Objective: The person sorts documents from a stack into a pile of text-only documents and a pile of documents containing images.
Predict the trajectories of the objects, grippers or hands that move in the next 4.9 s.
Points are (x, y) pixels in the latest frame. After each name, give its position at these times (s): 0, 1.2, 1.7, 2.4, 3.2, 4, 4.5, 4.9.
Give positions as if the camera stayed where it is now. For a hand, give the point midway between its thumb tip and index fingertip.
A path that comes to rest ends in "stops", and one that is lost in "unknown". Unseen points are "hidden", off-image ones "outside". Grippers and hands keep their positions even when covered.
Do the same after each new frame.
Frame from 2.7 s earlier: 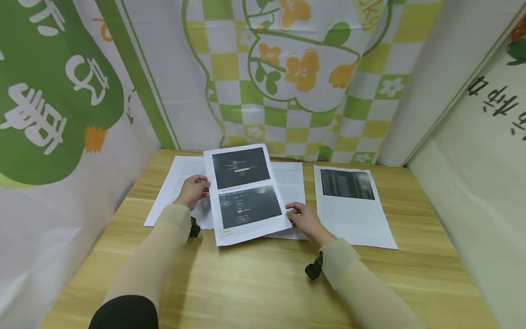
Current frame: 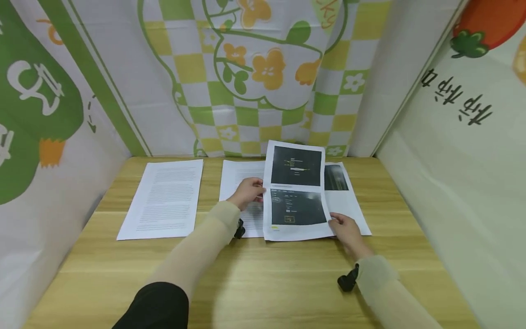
sheet with two dark screenshots: (296, 188) (327, 189) stops
left hand: (270, 187) (300, 197) (304, 206) (301, 201) (239, 180) (167, 188) (135, 195) (129, 199)
right hand: (334, 217) (365, 214) (367, 216) (366, 210) (302, 199) (250, 203) (223, 202) (205, 210)

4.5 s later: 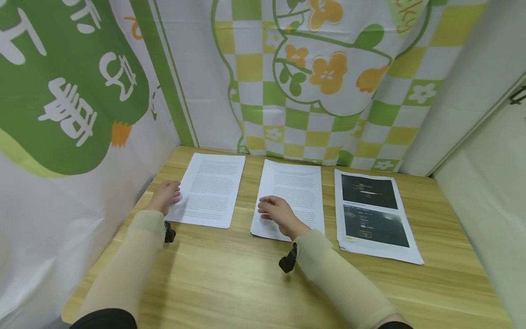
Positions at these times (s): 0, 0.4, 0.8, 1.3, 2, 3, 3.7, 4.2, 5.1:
text-only sheet: (209, 188) (209, 188) (209, 188) (209, 188) (207, 191) (204, 205) (212, 202) (226, 197) (238, 198)
left hand: (183, 182) (177, 185) (176, 186) (177, 188) (182, 188) (180, 191) (182, 184) (196, 181) (210, 178)
right hand: (263, 202) (245, 207) (240, 208) (237, 209) (238, 206) (243, 212) (254, 212) (268, 209) (276, 205)

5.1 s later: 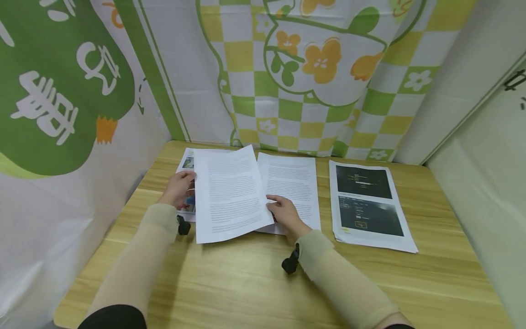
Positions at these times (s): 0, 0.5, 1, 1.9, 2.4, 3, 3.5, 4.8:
text-only sheet: (232, 194) (244, 193) (257, 187) (280, 189) (286, 192) stops
left hand: (202, 174) (215, 186) (228, 183) (253, 181) (259, 183) (260, 184) (259, 184) (241, 178)
right hand: (271, 200) (280, 199) (295, 208) (318, 210) (323, 209) (323, 210) (323, 212) (312, 206)

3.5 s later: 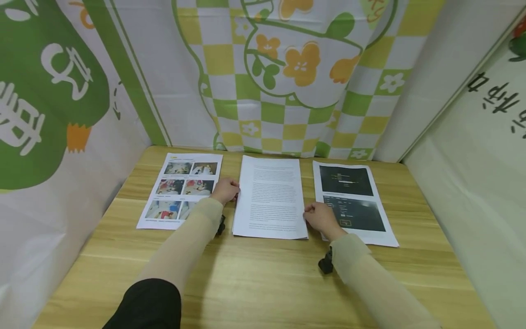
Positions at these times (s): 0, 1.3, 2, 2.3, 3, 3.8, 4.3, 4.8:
sheet with six photos: (183, 187) (183, 187) (183, 187) (183, 187) (183, 187) (172, 191) (176, 194) (174, 199)
left hand: (244, 187) (226, 182) (183, 181) (166, 184) (149, 193) (153, 193) (157, 196) (156, 197)
right hand: (309, 212) (297, 207) (263, 205) (247, 205) (220, 210) (217, 210) (220, 207) (225, 210)

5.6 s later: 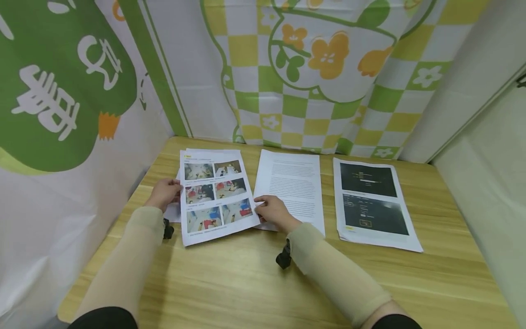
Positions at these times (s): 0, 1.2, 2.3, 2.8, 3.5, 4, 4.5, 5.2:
sheet with six photos: (215, 193) (253, 184) (294, 182) (314, 184) (337, 185) (352, 189) (361, 195) (370, 199)
left hand: (187, 185) (224, 175) (267, 173) (285, 174) (309, 182) (323, 187) (334, 192) (342, 203)
right hand: (259, 205) (298, 202) (339, 208) (359, 210) (383, 215) (398, 219) (411, 225) (422, 230)

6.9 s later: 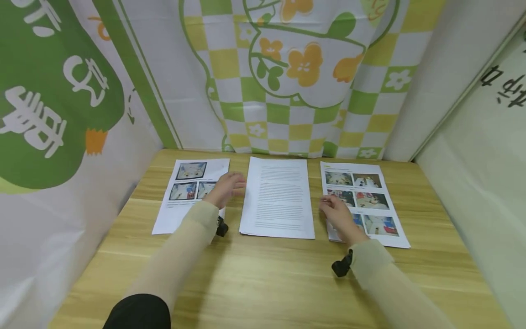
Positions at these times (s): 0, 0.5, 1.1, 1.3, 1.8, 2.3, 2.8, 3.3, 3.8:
left hand: (247, 175) (210, 179) (171, 184) (164, 186) (160, 189) (163, 192) stops
right hand: (323, 199) (285, 200) (249, 202) (240, 203) (227, 208) (220, 207) (227, 205) (224, 207) (227, 200)

